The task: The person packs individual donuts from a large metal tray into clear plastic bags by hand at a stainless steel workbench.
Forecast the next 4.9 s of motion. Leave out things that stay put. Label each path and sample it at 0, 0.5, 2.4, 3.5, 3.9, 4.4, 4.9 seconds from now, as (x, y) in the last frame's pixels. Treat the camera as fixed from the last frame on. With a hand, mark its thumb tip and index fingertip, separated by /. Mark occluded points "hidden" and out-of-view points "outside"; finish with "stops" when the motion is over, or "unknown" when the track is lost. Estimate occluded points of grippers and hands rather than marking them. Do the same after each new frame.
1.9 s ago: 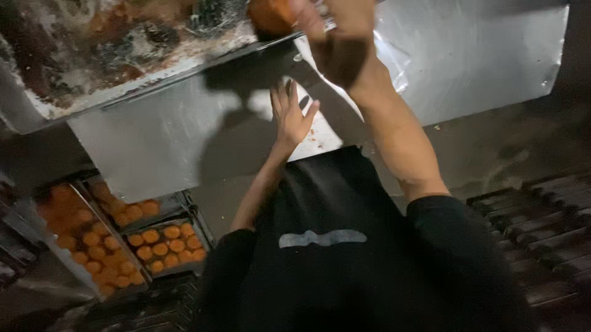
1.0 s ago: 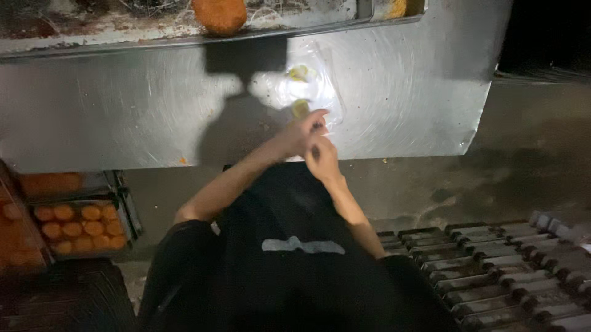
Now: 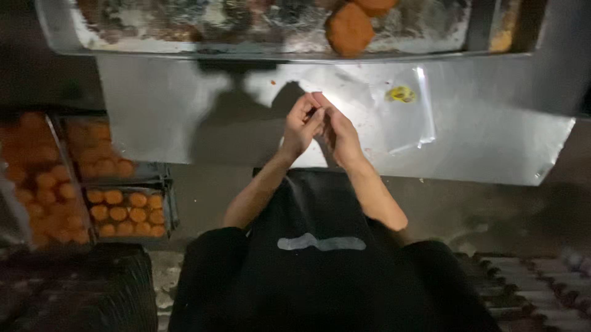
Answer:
round golden donut: (349, 30) (349, 30) (374, 36) (401, 126) hidden hidden hidden
clear plastic bag with yellow sticker: (312, 106) (328, 101) (201, 118) (399, 124) hidden hidden hidden
clear plastic bag with yellow sticker: hidden hidden hidden hidden (409, 113) (386, 133) (268, 92)
left hand: (321, 107)/(321, 96) (328, 143)/(326, 138) (178, 127)/(191, 105) (407, 163)/(407, 146) (391, 131)/(391, 129) (414, 146)/(408, 146) (277, 94)/(278, 83)
right hand: (348, 107)/(317, 91) (371, 164)/(377, 153) (395, 22)/(410, 12) (431, 98)/(432, 96) (407, 159)/(405, 150) (409, 146)/(406, 148) (357, 27)/(367, 19)

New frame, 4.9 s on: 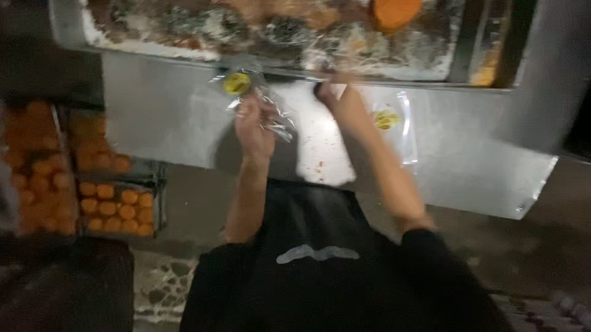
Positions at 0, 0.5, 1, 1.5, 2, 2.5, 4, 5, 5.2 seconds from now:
round golden donut: (396, 11) (255, 105) (352, 129) (390, 129) (363, 127) (391, 146) hidden hidden hidden
round golden donut: hidden hidden hidden hidden hidden hidden outside (298, 100) (468, 75)
clear plastic bag with yellow sticker: (251, 100) (196, 82) (341, 89) (393, 127) (373, 135) (391, 142) hidden hidden hidden
clear plastic bag with yellow sticker: hidden hidden hidden hidden hidden hidden (297, 101) (295, 99) (469, 77)
left hand: (259, 102)/(263, 92) (225, 98)/(215, 72) (342, 135)/(360, 114) (386, 165)/(389, 161) (345, 144)/(366, 116) (404, 160)/(386, 121) (306, 113)/(298, 95) (328, 138)/(333, 137) (386, 181)/(383, 163)
right hand: (341, 50)/(354, 45) (274, 116)/(272, 102) (342, 143)/(385, 124) (400, 141)/(406, 132) (388, 177)/(394, 160) (387, 174)/(413, 153) (330, 121)/(322, 111) (326, 136)/(349, 111) (437, 85)/(438, 80)

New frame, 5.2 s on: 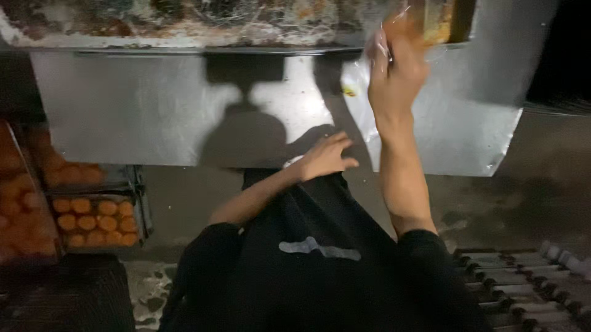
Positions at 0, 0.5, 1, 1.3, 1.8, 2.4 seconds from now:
clear plastic bag with yellow sticker: hidden (351, 118) (344, 108) (328, 109) (213, 23) (94, 167)
left hand: (351, 158)/(346, 141) (359, 142)/(359, 134) (343, 139)/(343, 136) (303, 131)/(302, 128) (210, 101)/(186, 75) (99, 168)/(87, 163)
right hand: (373, 49)/(373, 43) (349, 158)/(349, 152) (348, 141)/(351, 145) (307, 135)/(314, 140) (227, 57)/(213, 48) outside

